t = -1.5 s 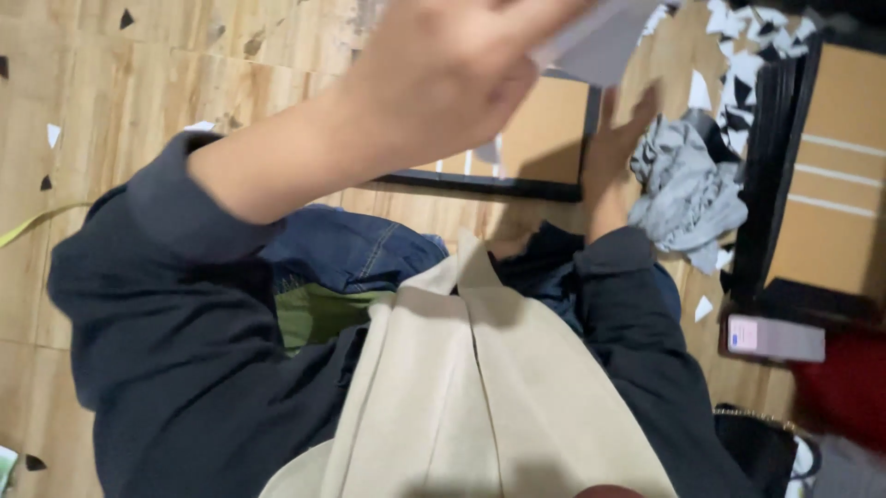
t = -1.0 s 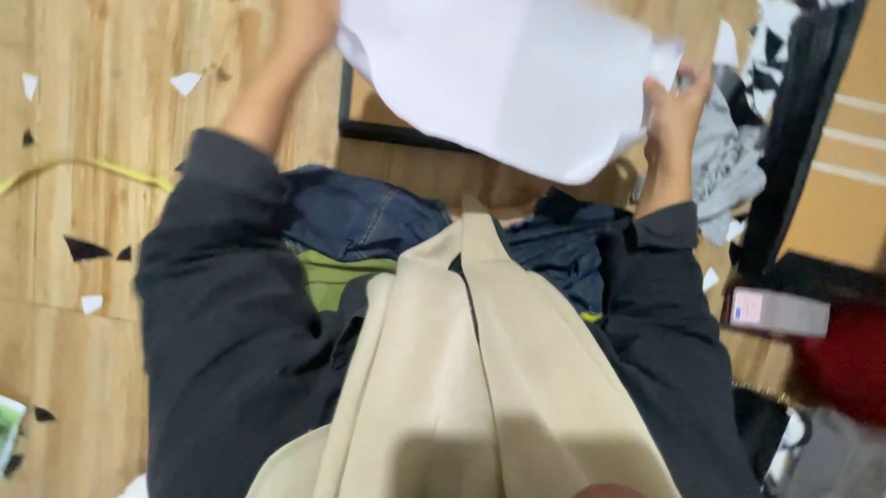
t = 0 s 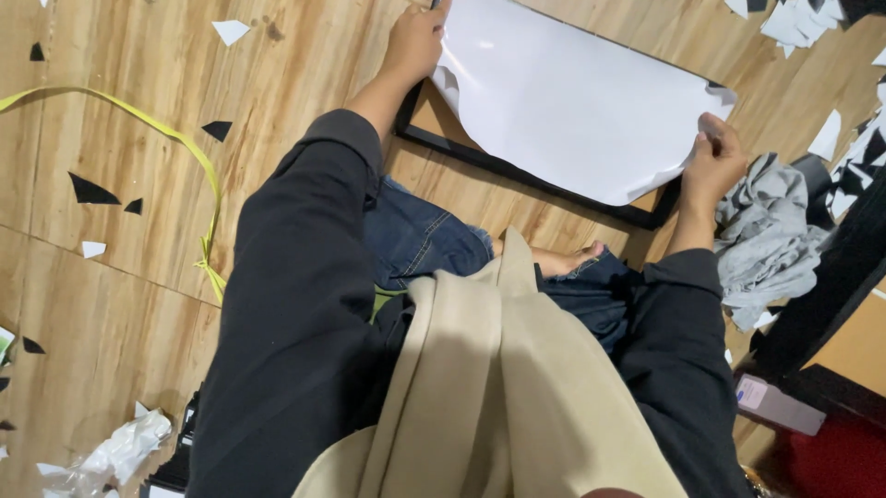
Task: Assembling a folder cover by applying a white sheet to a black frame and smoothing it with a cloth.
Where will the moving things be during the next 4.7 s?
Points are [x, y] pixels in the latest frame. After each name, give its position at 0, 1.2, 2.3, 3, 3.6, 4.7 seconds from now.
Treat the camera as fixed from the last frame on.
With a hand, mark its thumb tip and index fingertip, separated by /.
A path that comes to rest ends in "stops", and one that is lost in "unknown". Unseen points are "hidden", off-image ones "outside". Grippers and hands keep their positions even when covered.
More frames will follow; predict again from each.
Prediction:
glossy white sheet: [574, 100] [598, 100] [593, 117] [599, 122] stops
gray cloth: [764, 238] [764, 238] [764, 238] [764, 238] [806, 178] [755, 171]
left hand: [434, 27]/[449, 1] [431, 32]/[445, 14] [448, 42]/[458, 15] [516, 77]/[528, 39] [458, 57]/[442, 19] [459, 53]/[434, 16]
right hand: [706, 134]/[708, 116] [711, 131]/[718, 96] [664, 131]/[725, 99] [656, 139]/[694, 120] [871, 160]/outside [818, 158]/[838, 150]

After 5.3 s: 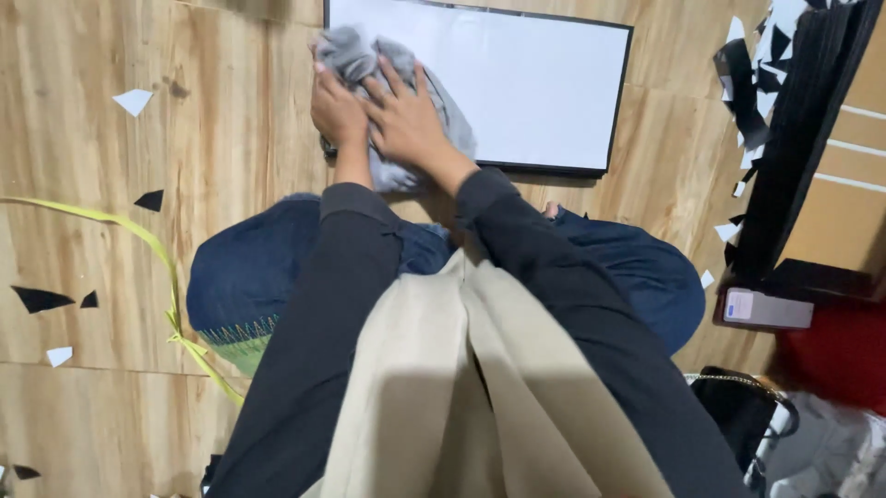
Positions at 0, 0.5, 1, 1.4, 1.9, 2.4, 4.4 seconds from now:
gray cloth: [395, 108] [558, 92] [471, 121] [696, 137] [706, 146] stops
black-edged cardboard folder cover: [847, 152] [847, 152] [847, 152] [847, 152] [847, 152] [883, 172] [457, 64]
left hand: [326, 72]/[331, 65] [341, 80]/[320, 48] [340, 82]/[320, 50] [338, 77]/[317, 45] [334, 78]/[315, 47] [336, 77]/[315, 46] outside
right hand: [368, 121]/[357, 87] [561, 64]/[574, 32] [473, 132]/[476, 98] [684, 124]/[716, 104] [784, 202]/[847, 187] [848, 151]/[859, 161] [571, 113]/[618, 75]

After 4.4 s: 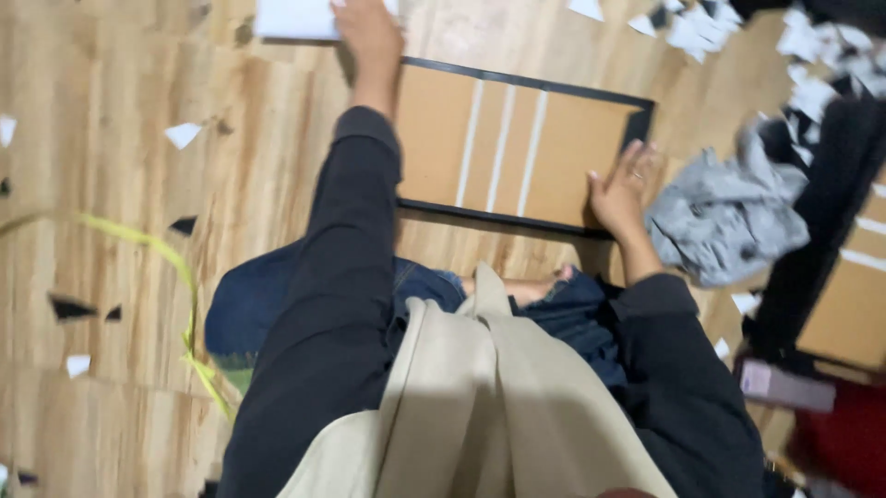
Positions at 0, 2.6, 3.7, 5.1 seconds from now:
glossy white sheet: [312, 14] [491, 168] [492, 154] [487, 148]
right hand: [591, 177]/[639, 146] [629, 170]/[635, 165] [618, 150]/[622, 123] [625, 137]/[626, 120]

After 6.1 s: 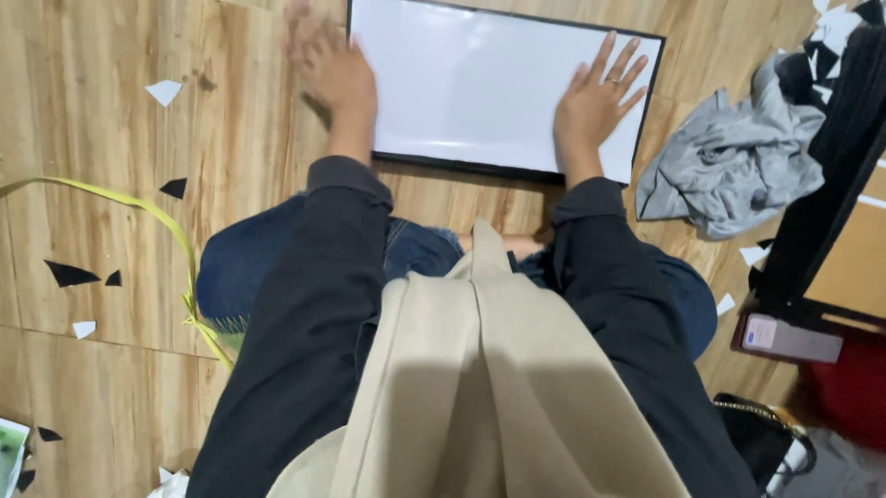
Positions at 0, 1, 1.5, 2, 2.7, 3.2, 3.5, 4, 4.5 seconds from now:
gray cloth: [731, 159] [583, 101] [482, 74] [555, 109] [634, 111] [709, 161] stops
black-edged cardboard folder cover: [853, 235] [853, 235] [853, 235] [853, 235] [853, 235] [853, 235] [853, 235] [848, 138] [481, 92]
left hand: [366, 38]/[339, 19] [332, 74]/[303, 57] [341, 75]/[316, 62] [340, 67]/[321, 47] [337, 64]/[307, 48] [344, 57]/[326, 48] [346, 57]/[330, 49] [339, 58]/[323, 48] [341, 49]/[322, 45]
right hand: [576, 65]/[608, 33] [659, 54]/[662, 38] [462, 48]/[463, 19] [537, 97]/[561, 65] [644, 97]/[660, 67] [858, 156]/[875, 156] [839, 197]/[883, 191] [822, 111]/[850, 86] [556, 149]/[544, 138]

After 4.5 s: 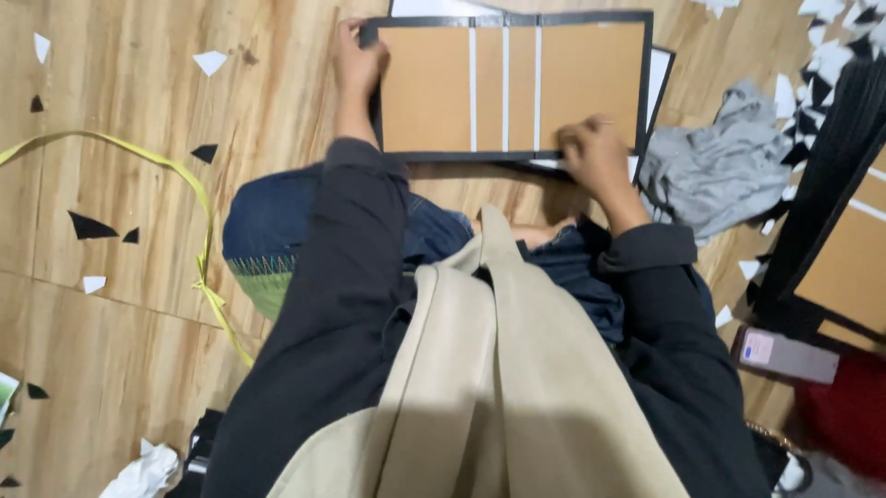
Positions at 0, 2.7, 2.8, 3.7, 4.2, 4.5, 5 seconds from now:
glossy white sheet: hidden hidden outside [532, 75] [526, 112] [524, 91] [527, 77]
black-edged cardboard folder cover: [507, 87] [523, 52] stops
right hand: [573, 142]/[562, 131] [592, 118]/[635, 82] [582, 117]/[624, 76] [687, 130]/[694, 132] [668, 96]/[682, 89] [666, 87]/[692, 79] [658, 78]/[656, 73]

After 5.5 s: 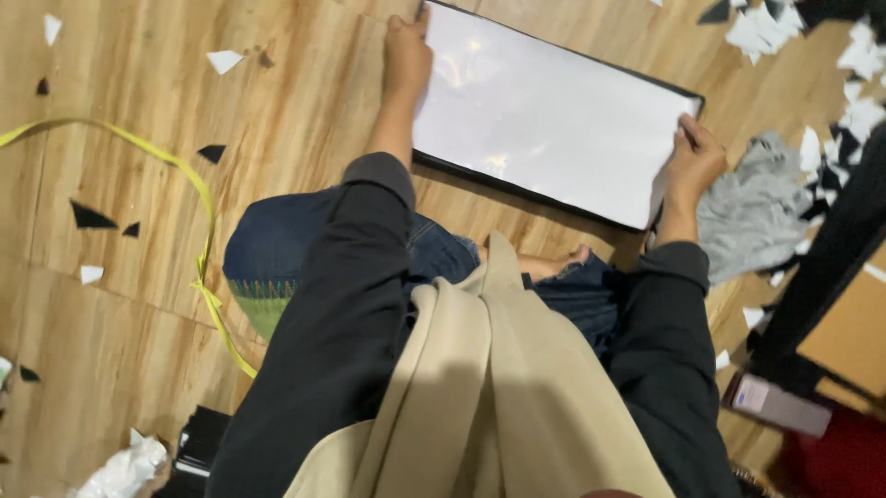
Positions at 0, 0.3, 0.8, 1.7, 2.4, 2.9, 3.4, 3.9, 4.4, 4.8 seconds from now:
gray cloth: [755, 210] [755, 210] [755, 210] [755, 210] [755, 210] [755, 210] [791, 178] [462, 115] [631, 126] [512, 130]
left hand: [406, 52]/[426, 8] [409, 34]/[422, 8] [412, 39]/[420, 9] [408, 39]/[419, 14] [473, 63]/outside [457, 78]/[450, 38] [387, 72]/[367, 48] [401, 74]/[396, 44] [396, 65]/[391, 43] [405, 64]/[389, 46]
right hand: [679, 133]/[685, 116] [678, 131]/[684, 116] [684, 127]/[690, 112] [682, 124]/[687, 111] [612, 110]/[682, 100] [686, 152]/[723, 133] [841, 175]/[884, 153] [417, 115]/[421, 69] [636, 96]/[663, 56] [478, 133]/[493, 93]

